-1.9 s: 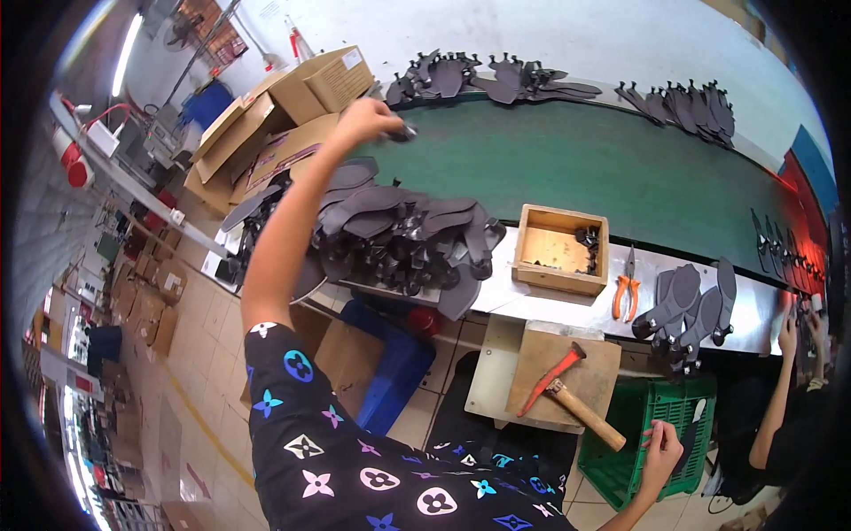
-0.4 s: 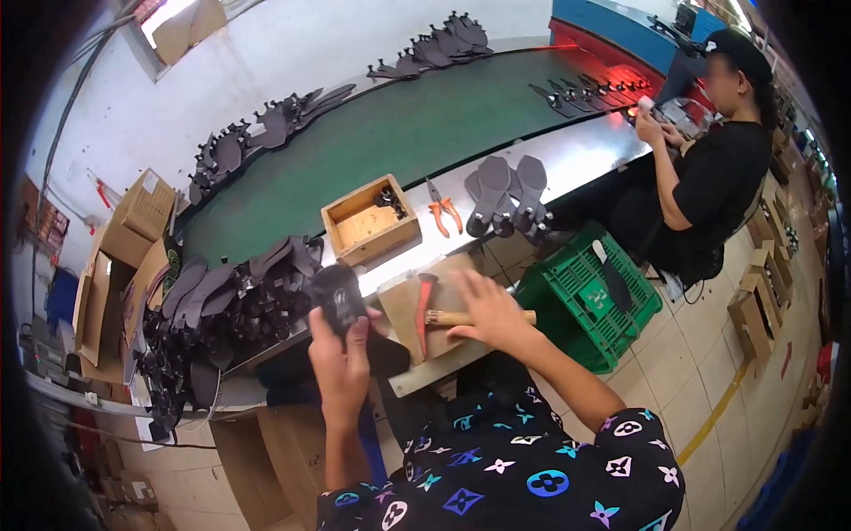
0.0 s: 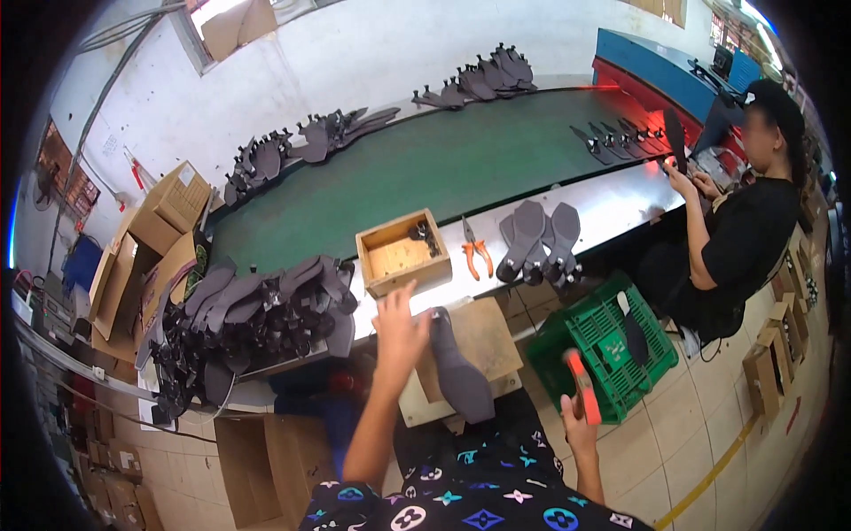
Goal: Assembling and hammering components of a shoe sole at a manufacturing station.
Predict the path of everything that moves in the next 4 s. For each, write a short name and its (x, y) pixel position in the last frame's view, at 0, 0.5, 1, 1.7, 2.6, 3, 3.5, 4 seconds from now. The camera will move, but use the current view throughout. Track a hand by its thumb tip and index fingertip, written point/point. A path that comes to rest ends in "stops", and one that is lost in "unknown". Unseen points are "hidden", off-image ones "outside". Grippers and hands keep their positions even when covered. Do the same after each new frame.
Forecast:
red-headed hammer with wooden handle: (581, 396) (562, 379) (526, 307) (514, 303) (457, 304) (478, 326) (584, 316) (483, 319)
dark gray heeled shoe sole: (456, 368) (456, 368) (456, 368) (456, 368) (465, 375) (463, 377) (465, 376) (470, 442)
small black heel tip: hidden hidden (480, 328) (465, 340) (441, 321) (439, 322) (441, 323) (456, 376)
left hand: (427, 311)/(409, 289) (397, 241)/(390, 239) (453, 330)/(466, 317) (455, 348)/(447, 328) (440, 329)/(438, 318) (440, 330)/(439, 317) (455, 344)/(420, 294) (458, 394)/(464, 398)
right hand: (559, 399)/(566, 383) (553, 386)/(552, 396) (488, 346)/(485, 327) (473, 349)/(474, 338) (454, 325)/(456, 311) (484, 355)/(481, 333) (508, 366)/(509, 339) (495, 341)/(493, 321)

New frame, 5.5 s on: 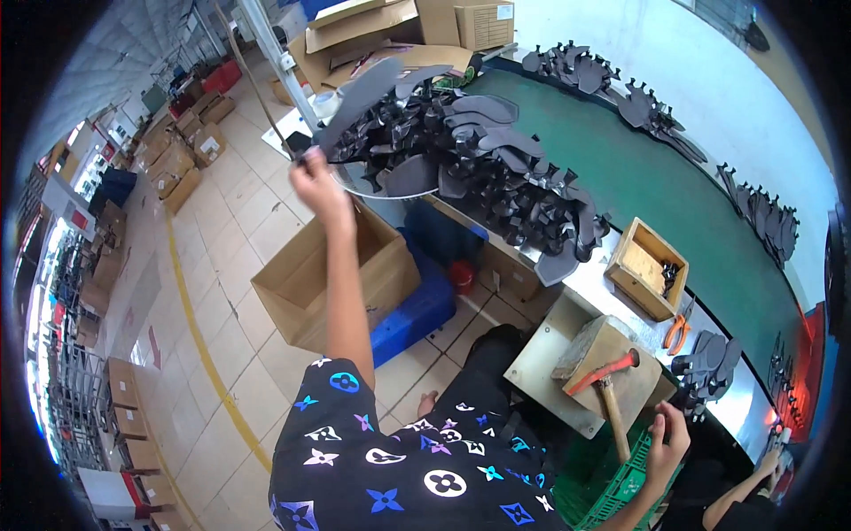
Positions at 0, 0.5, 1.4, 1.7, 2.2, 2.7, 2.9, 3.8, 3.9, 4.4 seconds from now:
red-headed hammer with wooden handle: (608, 393) (608, 393) (608, 393) (598, 416) (616, 488) (645, 455) (691, 433) (686, 416) (669, 402) (652, 395)
dark gray heeled shoe sole: (729, 361) (729, 361) (566, 333) (586, 389) (613, 380) stops
small black heel tip: hidden hidden hidden hidden hidden hidden (674, 321) (635, 418) (627, 412) (614, 414)
left hand: (308, 149)/(317, 154) (335, 170)/(316, 164) (605, 337)/(621, 322) (638, 361)/(635, 319) (654, 260)/(655, 257) (674, 266)/(677, 243) (688, 335)/(702, 296) (612, 435)/(625, 454) (607, 431)/(621, 439) (587, 429)/(603, 433)
right hand: (657, 416)/(664, 404) (667, 423)/(667, 419) (598, 384)/(626, 343) (587, 432)/(608, 429) (603, 482)/(593, 490) (639, 443)/(639, 440) (668, 423)/(676, 405) (642, 421)/(639, 414) (632, 413)/(627, 410) (621, 415)/(613, 417)

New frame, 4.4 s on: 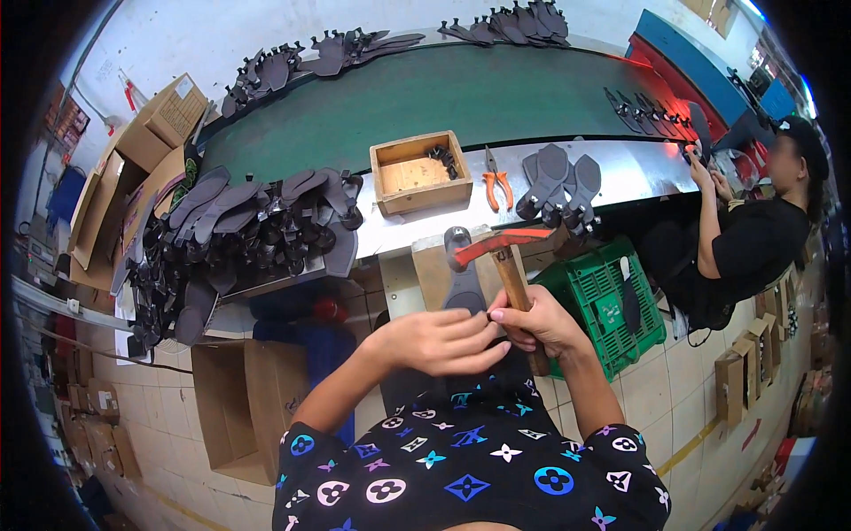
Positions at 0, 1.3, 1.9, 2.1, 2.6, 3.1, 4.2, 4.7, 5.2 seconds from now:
red-headed hammer with wooden handle: (508, 269) (500, 256) (641, 330) (517, 268) (466, 294) stops
dark gray heeled shoe sole: (464, 287) (471, 310) (469, 313) (471, 314) (490, 422) (487, 473) (131, 206) hidden hidden
dark gray heeled shoe sole: hidden hidden (584, 158) (584, 158) (584, 158) (584, 158) (584, 158) (590, 161) (599, 148)
small black heel tip: (489, 317) hidden (463, 251) (469, 270) (495, 355) (530, 433) hidden hidden hidden
left hand: (480, 350)/(493, 343) (469, 257)/(466, 243) (468, 283)/(437, 220) (468, 272)/(462, 247) (496, 377)/(481, 398) (510, 448)/(524, 453) (113, 229)/(109, 246) (146, 248)/(133, 244) (169, 231)/(151, 218)
right hand: (495, 313)/(494, 318) (507, 282)/(513, 271) (567, 318)/(560, 296) (515, 290)/(515, 272) (493, 304)/(500, 289) (535, 437)/(524, 417) (548, 281)/(544, 276) (578, 192)/(601, 186) (619, 156)/(629, 158)

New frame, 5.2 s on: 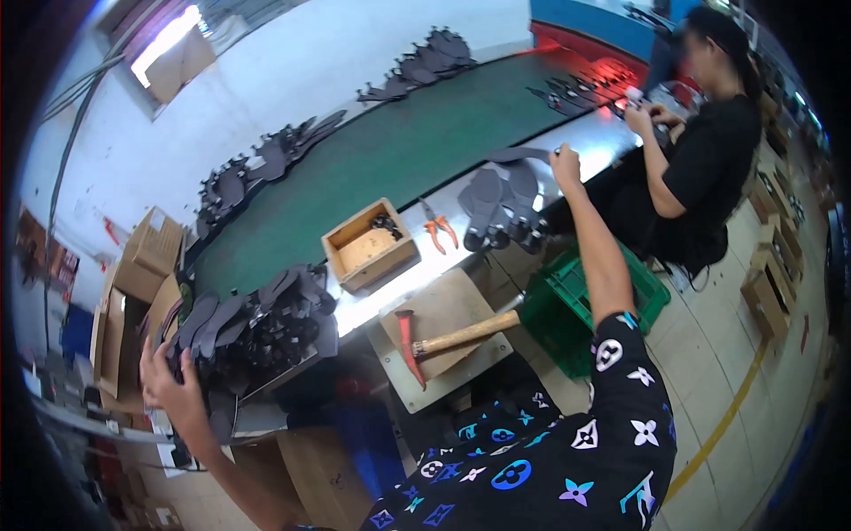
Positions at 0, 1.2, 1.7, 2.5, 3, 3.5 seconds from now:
red-headed hammer with wooden handle: (440, 342) (576, 350) (547, 322) (488, 276) (440, 266) (439, 272)
dark gray heeled shoe sole: (527, 154) (452, 336) (452, 336) (452, 336) (463, 338) (468, 343)
small black heel tip: hidden hidden (363, 233) (434, 312) (426, 292) (431, 296)
left hand: (180, 353)/(163, 345) (371, 229)/(369, 224) (366, 233)/(364, 230) (418, 322)/(405, 306) (434, 301)/(428, 291) (433, 308)/(430, 292)
right hand: (547, 153)/(557, 149) (560, 364)/(563, 371) (529, 325)/(531, 333) (442, 318)/(439, 304) (434, 291)/(430, 283) (449, 303)/(447, 286)

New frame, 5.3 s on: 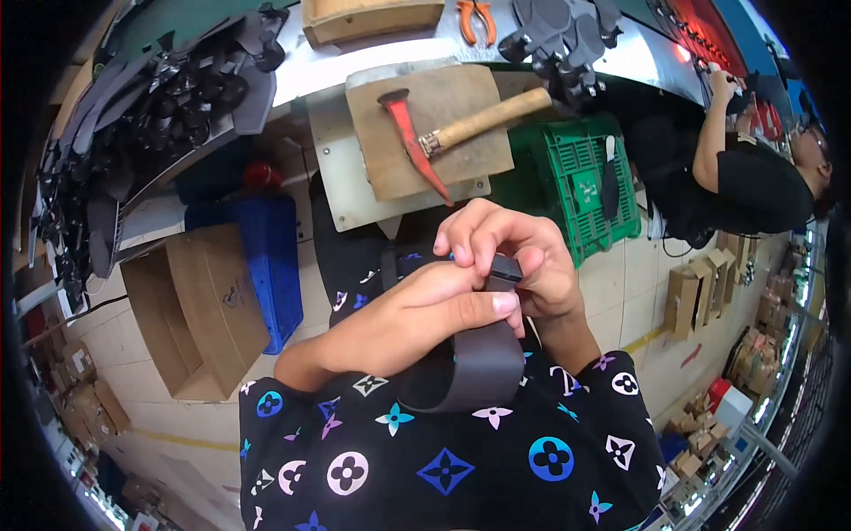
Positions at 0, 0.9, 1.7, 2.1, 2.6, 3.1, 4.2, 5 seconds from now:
red-headed hammer with wooden handle: (452, 134) (452, 134) (452, 134) (452, 134) (452, 134) (497, 169) (611, 97) (465, 65)
dark gray heeled shoe sole: (481, 358) (495, 387) hidden (104, 91) hidden hidden hidden hidden
dark gray heeled shoe sole: hidden hidden (619, 24) (619, 24) (371, 44) (405, 152) (463, 138) (431, 168)
small black heel tip: (505, 267) (520, 300) hidden hidden hidden hidden hidden hidden
small black heel tip: hidden hidden hidden hidden hidden hidden (515, 101) (423, 87)
left hand: (512, 298)/(517, 328) (517, 335)/(522, 312) unknown
right hand: (552, 258)/(471, 263) (536, 319)/(494, 279) (580, 143)/(549, 115) (644, 59)/(653, 65) (465, 47)/(414, 40) (496, 191)/(518, 195) (519, 116)/(507, 89) (441, 81)/(437, 75)

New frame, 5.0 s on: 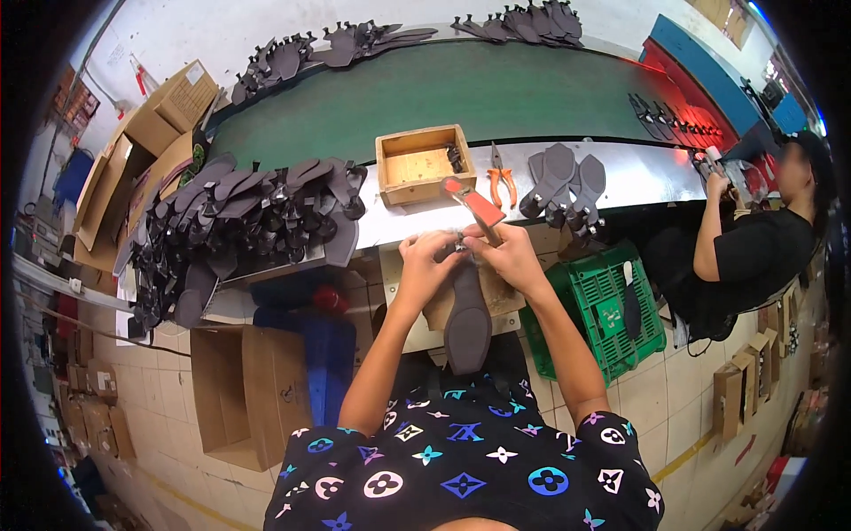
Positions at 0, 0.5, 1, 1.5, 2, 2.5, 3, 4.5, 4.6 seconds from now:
red-headed hammer with wooden handle: (487, 226) (495, 212) (541, 250) (618, 305) (499, 250) (490, 288) stops
dark gray heeled shoe sole: (467, 305) (468, 307) (466, 308) (467, 309) (475, 381) (474, 435) (381, 275) hidden hidden
small black heel tip: (460, 243) (462, 244) (460, 247) (460, 249) (474, 310) (504, 385) hidden hidden hidden
left hand: (463, 255)/(456, 241) (463, 252)/(458, 238) (463, 262)/(457, 237) (466, 274)/(446, 230) (476, 334)/(478, 336) (492, 410)/(506, 416) (337, 246)/(324, 228) (402, 265)/(412, 249) (436, 280)/(451, 264)
right hand: (471, 239)/(469, 234) (490, 243)/(491, 233) (528, 285)/(528, 258) (546, 309)/(547, 275) (509, 275)/(511, 248) (508, 406)/(486, 373) (521, 282)/(510, 248) (449, 302)/(444, 283) (447, 301)/(446, 290)

